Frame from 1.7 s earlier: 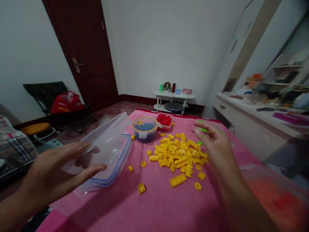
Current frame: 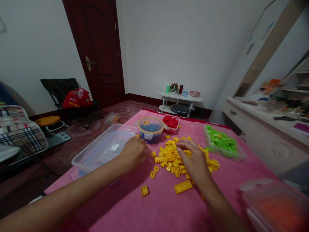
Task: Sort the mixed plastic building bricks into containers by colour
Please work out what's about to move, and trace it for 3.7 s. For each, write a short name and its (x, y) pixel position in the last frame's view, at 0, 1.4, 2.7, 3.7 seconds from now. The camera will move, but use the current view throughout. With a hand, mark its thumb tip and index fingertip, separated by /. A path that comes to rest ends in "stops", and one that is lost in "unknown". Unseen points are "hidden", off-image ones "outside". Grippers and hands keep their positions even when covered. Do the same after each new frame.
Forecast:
clear rectangular container: (223, 142) (223, 142) (222, 141) (216, 139)
bunch of green bricks: (222, 141) (222, 141) (221, 140) (214, 139)
pile of yellow bricks: (176, 158) (176, 158) hidden (169, 164)
left hand: (151, 154)/(150, 154) (140, 138)/(138, 135) unknown
right hand: (179, 148)/(176, 147) (174, 154)/(169, 154) (237, 146)/(239, 147) (244, 139)/(236, 139)

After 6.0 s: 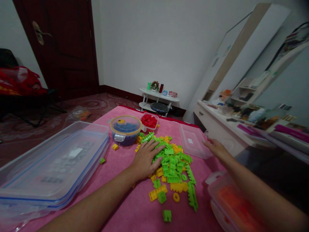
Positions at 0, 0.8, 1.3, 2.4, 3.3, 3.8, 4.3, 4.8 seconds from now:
small clear square container: (149, 123) (149, 123) (150, 122) (175, 143) (165, 153) (160, 142) (176, 142) (164, 125)
bunch of green bricks: (173, 164) (169, 159) (170, 162) (177, 167) stops
bunch of red bricks: (149, 121) (149, 121) (150, 120) (176, 142) (161, 160) (155, 169) (157, 168) (155, 166)
left hand: (161, 159)/(165, 146) (157, 139)/(161, 139) (158, 131)/(158, 129) (182, 178)/(181, 174) (166, 188)/(154, 144) (159, 174)/(147, 141) (159, 168)/(152, 143) (156, 167)/(152, 144)
right hand: (203, 138)/(205, 139) (157, 167)/(158, 154) (160, 169)/(159, 159) (184, 155)/(182, 151) (166, 147)/(171, 143) (161, 152)/(168, 141) (178, 141)/(183, 129) (169, 128)/(169, 115)

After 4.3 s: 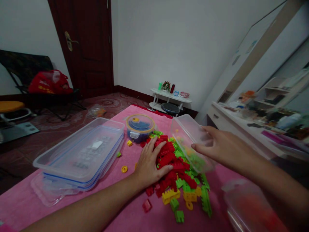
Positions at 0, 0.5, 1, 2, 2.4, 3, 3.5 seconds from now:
small clear square container: (191, 143) (177, 125) (175, 132) (183, 117) (170, 126) stops
left hand: (172, 167)/(165, 143) (169, 166)/(165, 143) (168, 165)/(165, 143) (166, 160)/(163, 143) (165, 159)/(163, 143) (163, 157)/(163, 144) (156, 145)/(161, 143)
right hand: (193, 143)/(199, 130) (182, 129)/(182, 116) (181, 139)/(178, 126) (189, 120)/(191, 113) (177, 125)/(175, 128) (181, 128)/(184, 127) (210, 191)/(198, 177)

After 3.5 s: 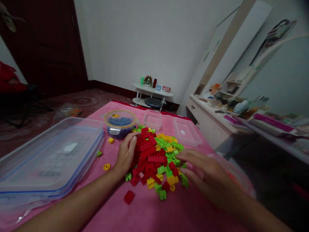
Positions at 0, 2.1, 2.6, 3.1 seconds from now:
large clear rectangular container: (49, 156) (172, 118) (176, 122) (180, 127)
left hand: (137, 138)/(143, 135) (162, 112)/(159, 111) unknown
right hand: (183, 166)/(175, 158) (121, 198)/(119, 199) (111, 201)/(115, 198) (112, 202)/(113, 200)

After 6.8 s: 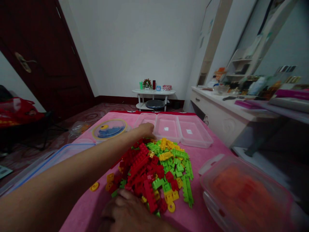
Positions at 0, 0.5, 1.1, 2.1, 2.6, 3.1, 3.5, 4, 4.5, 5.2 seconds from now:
bunch of red bricks: (142, 170) (142, 170) (142, 170) (142, 170) (129, 164) (142, 162) (145, 172) stops
clear pink-rimmed lids: (245, 192) (245, 192) (245, 192) (245, 192) (245, 192) (245, 192) (245, 192) (241, 185) (230, 165) (234, 169)
clear blue-rimmed lid: (53, 158) (53, 158) (53, 158) (50, 182) (27, 188) stops
left hand: (156, 140)/(152, 132) (155, 136)/(151, 132) (107, 153)/(112, 153) (29, 176)/(45, 162) (116, 203)/(123, 158) (144, 167)/(148, 146) (147, 169)/(147, 148) stops

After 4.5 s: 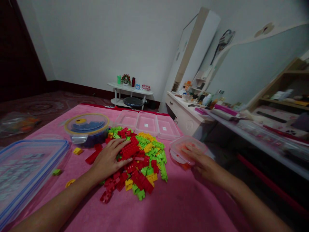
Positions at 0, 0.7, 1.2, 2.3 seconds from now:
clear pink-rimmed lids: (188, 150) (190, 151) (195, 148) (134, 184)
left hand: (130, 158)/(131, 141) (130, 159)/(131, 141) (130, 159)/(131, 142) (130, 154)/(130, 153)
right hand: (194, 164)/(183, 150) (198, 155)/(187, 154) (210, 155)/(199, 143) (162, 174)/(153, 167)

